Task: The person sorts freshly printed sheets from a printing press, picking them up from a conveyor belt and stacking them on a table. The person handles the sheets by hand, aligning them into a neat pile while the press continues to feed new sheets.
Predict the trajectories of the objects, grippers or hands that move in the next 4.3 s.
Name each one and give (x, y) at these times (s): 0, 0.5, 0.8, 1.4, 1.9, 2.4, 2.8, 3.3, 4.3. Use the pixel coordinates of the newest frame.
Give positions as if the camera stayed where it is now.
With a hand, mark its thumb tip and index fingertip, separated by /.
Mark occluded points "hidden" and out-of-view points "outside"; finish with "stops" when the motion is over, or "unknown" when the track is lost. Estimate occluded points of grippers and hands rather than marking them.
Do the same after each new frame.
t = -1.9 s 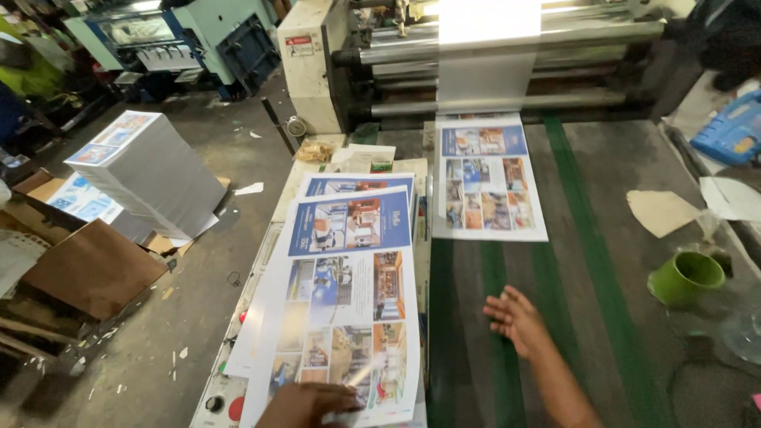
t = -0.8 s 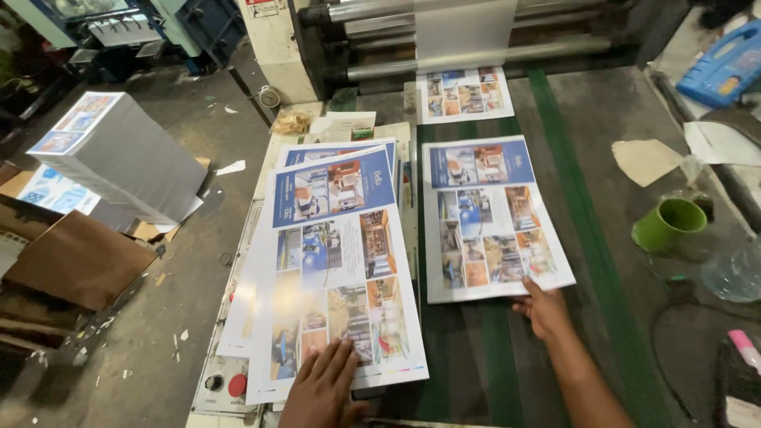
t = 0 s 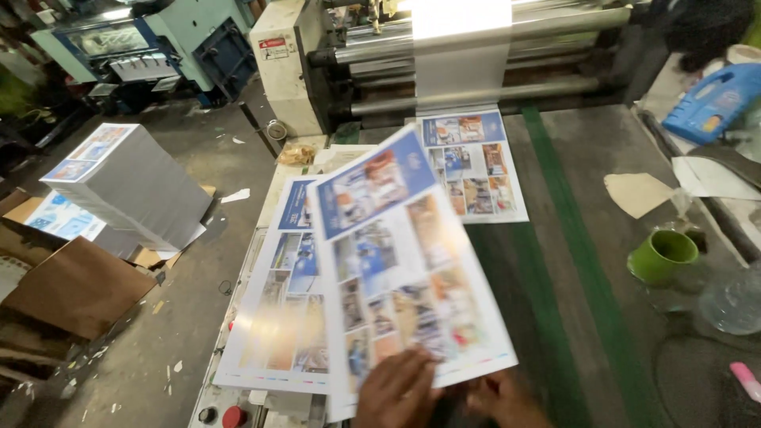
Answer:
printed brochure sheet: (404, 267) (516, 293) (503, 284) (468, 194) (424, 150) (424, 150) (424, 150) (424, 150) hidden
printed brochure sheet: (285, 285) (285, 285) (285, 285) (308, 271) (317, 258) (455, 292) (466, 254) (441, 178) (441, 178)
printed brochure sheet: hidden hidden hidden hidden (313, 288) (313, 288) (313, 288) (318, 279) (487, 268)
left hand: (439, 387)/(429, 367) (378, 418)/(361, 348) (345, 416)/(342, 372) (336, 400)/(337, 382) (420, 372)/(410, 355) (378, 393)/(368, 355) (341, 415)/(338, 367) (318, 373)/(316, 367) (388, 417)/(370, 367)
right hand: (476, 384)/(470, 362) (553, 367)/(554, 351) (551, 352)/(548, 339) (494, 244)/(493, 242) (468, 357)/(457, 342) (557, 366)/(550, 356) (547, 321)/(547, 311) (510, 268)/(520, 262) (543, 354)/(536, 345)

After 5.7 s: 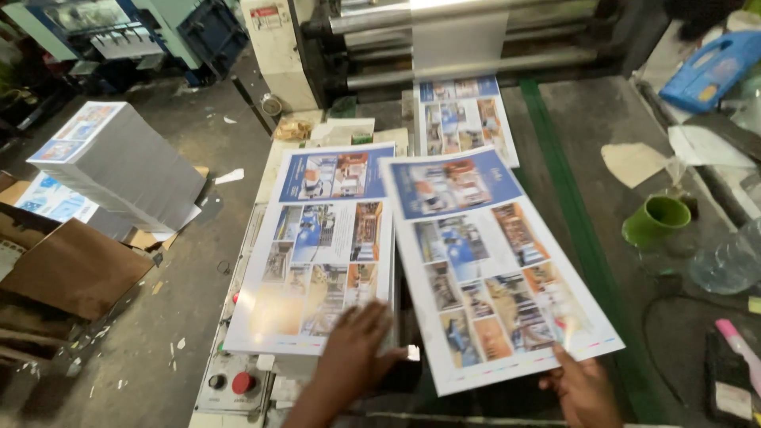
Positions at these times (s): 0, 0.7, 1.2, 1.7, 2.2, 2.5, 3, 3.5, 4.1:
printed brochure sheet: (493, 264) (483, 185) (457, 79) (457, 79) (457, 79) (457, 79) (457, 79) hidden hidden
printed brochure sheet: (321, 244) (329, 227) (327, 223) (412, 237) (496, 234) (477, 193) (466, 123) stops
printed brochure sheet: hidden hidden hidden (313, 249) (339, 250) (340, 253) (368, 241) (486, 263) (484, 201)
printed brochure sheet: hidden hidden hidden hidden hidden hidden (271, 247) (271, 247) (323, 226)
left hand: (403, 355)/(395, 327) (348, 335)/(350, 319) (319, 297)/(320, 291) (466, 355)/(462, 330) (347, 370)/(359, 326) (342, 371)/(355, 332) (403, 345)/(401, 321) (404, 344)/(395, 313) (339, 332)/(342, 319)
right hand: (556, 348)/(552, 335) (510, 237)/(508, 233) (491, 298)/(485, 285) (484, 321)/(475, 307) (564, 311)/(564, 300) (533, 253)/(532, 247) (488, 303)/(482, 286) (565, 343)/(560, 328) (517, 262)/(515, 256)

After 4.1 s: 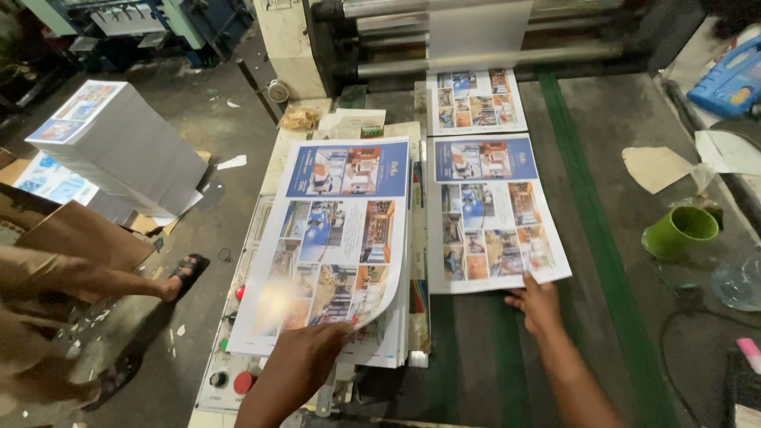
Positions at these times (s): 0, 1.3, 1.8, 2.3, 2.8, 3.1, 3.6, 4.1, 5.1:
printed brochure sheet: (493, 212) (482, 125) (482, 125) hidden hidden hidden hidden hidden hidden
printed brochure sheet: (333, 238) (497, 291) (490, 234) (469, 194) (469, 194) (469, 194) (469, 194) (469, 194) hidden
printed brochure sheet: hidden (342, 239) (342, 239) (342, 239) (333, 243) (343, 252) (486, 240) (496, 180) (495, 83)
printed brochure sheet: hidden hidden hidden hidden hidden hidden (334, 242) (338, 254) (484, 245)
right hand: (525, 274)/(523, 267) (566, 365)/(561, 356) (548, 287)/(541, 284) (548, 332)/(559, 317) (520, 370)/(517, 347) (473, 378)/(461, 358) (543, 333)/(539, 324) (533, 230)/(529, 227) (561, 313)/(554, 304)

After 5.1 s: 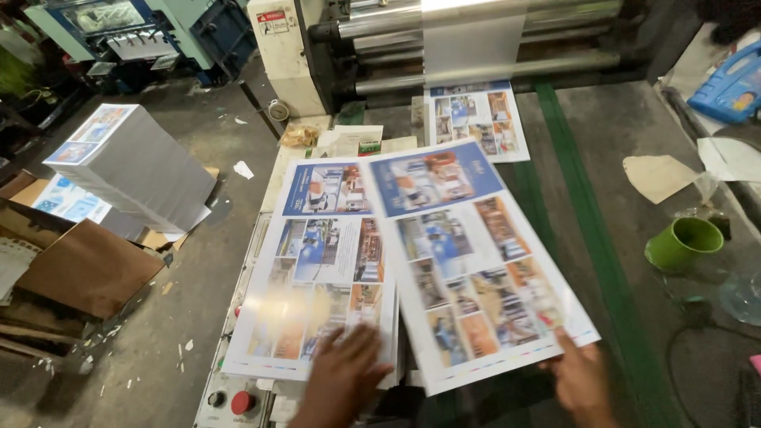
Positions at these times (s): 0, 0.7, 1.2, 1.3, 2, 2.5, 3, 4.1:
printed brochure sheet: (476, 262) (488, 185) (484, 145) (484, 145) (484, 145) (484, 145) hidden hidden
printed brochure sheet: (315, 262) (330, 253) (313, 233) (348, 249) (493, 243) (478, 176) stops
printed brochure sheet: hidden hidden (336, 276) (336, 276) (336, 276) (311, 259) (427, 266) (486, 207)
printed brochure sheet: hidden hidden hidden hidden hidden hidden (296, 265) (323, 265)
left hand: (391, 371)/(381, 342) (315, 372)/(322, 356) (276, 325)/(275, 326) (360, 341)/(353, 330) (354, 393)/(341, 346) (322, 364)/(324, 345) (483, 401)/(477, 373) (338, 389)/(341, 359)
right hand: (557, 329)/(550, 319) (530, 235)/(528, 232) (510, 319)/(504, 302) (490, 326)/(483, 307) (549, 312)/(545, 305) (518, 266)/(517, 259) (510, 367)/(502, 350) (522, 272)/(519, 266)

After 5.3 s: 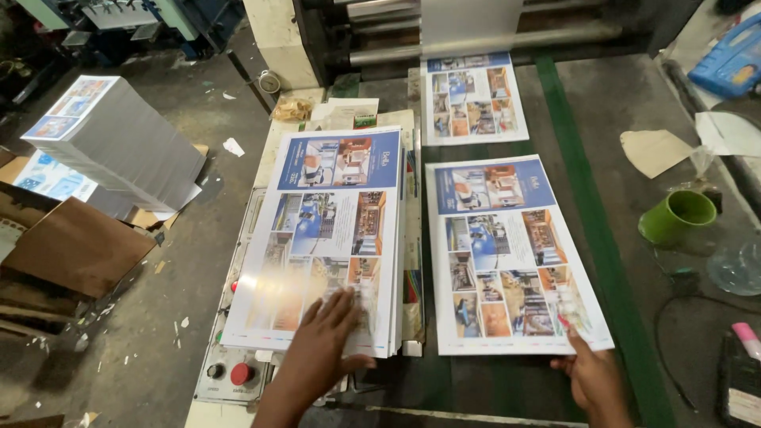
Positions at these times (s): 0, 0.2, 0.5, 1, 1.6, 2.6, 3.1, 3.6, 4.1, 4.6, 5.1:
printed brochure sheet: (511, 253) (498, 227) (488, 185) (542, 145) (542, 145) (542, 145) hidden hidden hidden hidden hidden
printed brochure sheet: (327, 238) (327, 238) (327, 233) (327, 221) (509, 255) (432, 173) (432, 173) (432, 173) (432, 173) (432, 173) hidden
printed brochure sheet: hidden hidden hidden (377, 316) (377, 316) (565, 427) (495, 369) (469, 327) (416, 207) stops
printed brochure sheet: hidden hidden hidden hidden hidden (295, 281) (295, 281) (295, 281) (279, 279) (400, 329) (505, 290)
left hand: (370, 359)/(361, 303) (360, 359)/(355, 319) (336, 342)/(342, 323) (282, 277)/(289, 276) (449, 357)/(441, 330) (453, 368)/(448, 354) (388, 346)/(376, 320) (352, 341)/(343, 317) (320, 316)/(318, 309) (459, 409)/(454, 382) (363, 348)/(346, 300)
right hand: (571, 330)/(567, 321) (549, 299)/(548, 289) (528, 238)/(525, 233) (507, 319)/(497, 309) (550, 332)/(538, 322) (483, 339)/(469, 321) (572, 374)/(568, 363) (533, 313)/(530, 299) (507, 290)/(503, 283) (512, 354)/(502, 341) (576, 352)/(573, 343)

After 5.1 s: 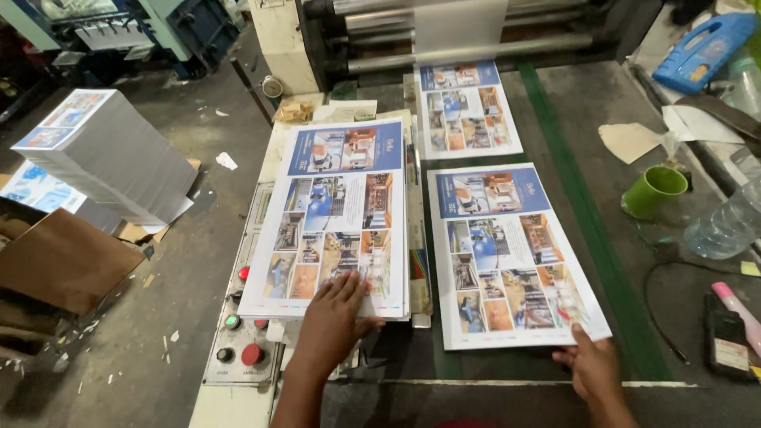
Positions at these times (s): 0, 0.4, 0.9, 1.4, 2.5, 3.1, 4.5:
printed brochure sheet: (509, 253) (487, 209) (491, 134) (491, 134) (491, 134) (491, 134) hidden
printed brochure sheet: (333, 214) (332, 211) (407, 226) (495, 258) (493, 178) stops
printed brochure sheet: hidden hidden (298, 216) (298, 216) (400, 243) (508, 271) (492, 164)
printed brochure sheet: hidden hidden hidden hidden (294, 225) (294, 225) (419, 263)
left hand: (380, 321)/(361, 278) (358, 302)/(360, 297) (473, 354)/(467, 327) (388, 326)/(375, 287) (470, 342)/(464, 329) (392, 329)/(380, 287) (475, 358)/(471, 343)
right hand: (575, 326)/(572, 320) (534, 260)/(530, 256) (480, 345)/(467, 327) (578, 352)/(567, 349) (487, 345)/(473, 333) (587, 360)/(574, 360) (520, 341)/(504, 328)

